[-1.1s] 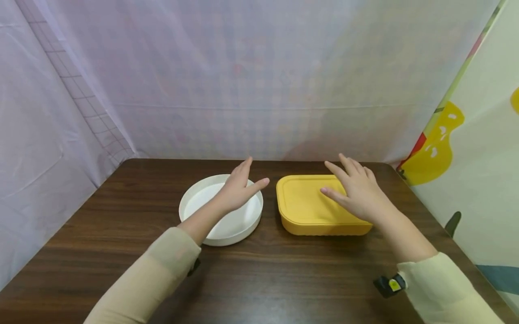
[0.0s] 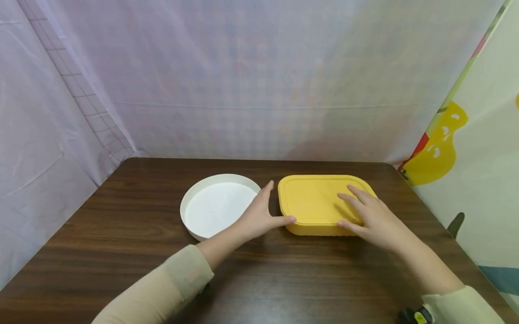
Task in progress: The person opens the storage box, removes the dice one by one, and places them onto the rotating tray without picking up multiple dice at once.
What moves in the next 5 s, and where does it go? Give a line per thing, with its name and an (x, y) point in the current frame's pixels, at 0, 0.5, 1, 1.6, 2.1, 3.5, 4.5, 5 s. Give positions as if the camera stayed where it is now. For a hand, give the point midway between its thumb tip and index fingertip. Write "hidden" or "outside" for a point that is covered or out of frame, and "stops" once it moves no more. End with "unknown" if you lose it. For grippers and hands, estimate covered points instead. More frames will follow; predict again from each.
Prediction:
yellow plastic box lid: (328, 199) (328, 199) (329, 200) (329, 199) (329, 199) (329, 194) (332, 177) (336, 170)
left hand: (290, 197) (298, 202) (296, 205) (300, 206) (296, 207) (297, 207) stops
right hand: (342, 208) (344, 216) (346, 218) (347, 218) (347, 219) (347, 213) (358, 199) (367, 192)

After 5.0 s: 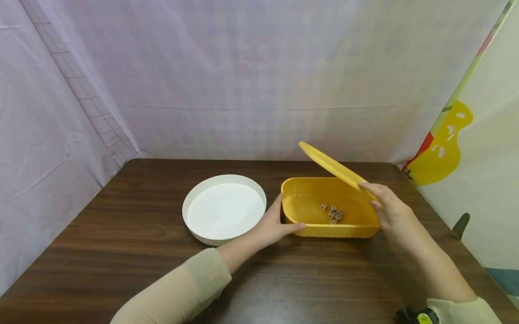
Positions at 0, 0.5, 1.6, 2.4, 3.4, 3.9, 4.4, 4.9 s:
yellow plastic box lid: (339, 170) (350, 161) (395, 163) (412, 181) (416, 206) (413, 211) (412, 216) (409, 220)
right hand: (370, 192) (383, 186) (433, 178) (457, 182) (452, 192) (440, 201) (431, 208) (420, 220)

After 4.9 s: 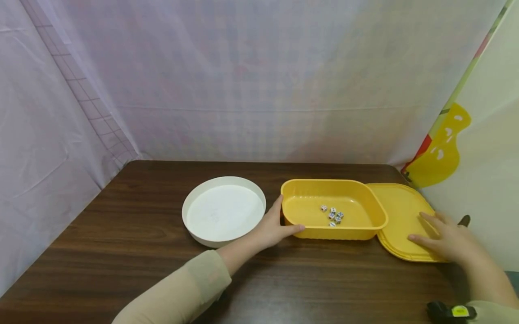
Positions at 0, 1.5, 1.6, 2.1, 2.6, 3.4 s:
right hand: (419, 221) (410, 214) (410, 211) (407, 199) (396, 192) (373, 183)

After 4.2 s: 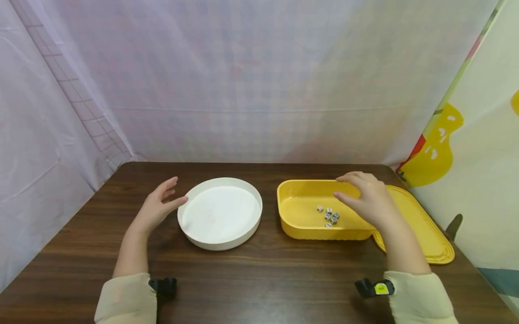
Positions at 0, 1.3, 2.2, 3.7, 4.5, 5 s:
small white die: (319, 209) (319, 209) (320, 209) (316, 202) (298, 199) (279, 206)

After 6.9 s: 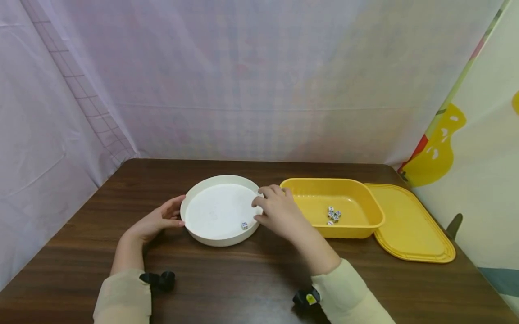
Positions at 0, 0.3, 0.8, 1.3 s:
right hand: (261, 212) (270, 205) (287, 197) (310, 193)

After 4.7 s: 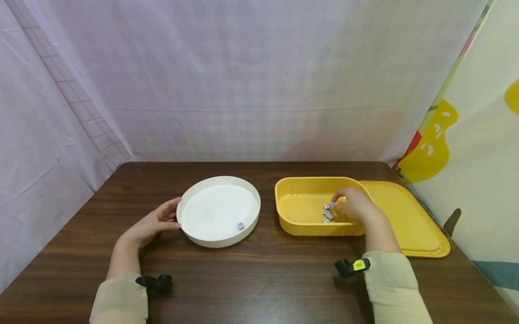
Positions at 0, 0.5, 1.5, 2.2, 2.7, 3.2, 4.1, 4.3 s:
small white die: (332, 205) (331, 200) (310, 195) (284, 201) (267, 208) (255, 215) (250, 220) (248, 224)
right hand: (338, 204) (336, 199) (316, 195) (290, 201) (275, 208) (263, 213) (258, 216) (258, 215)

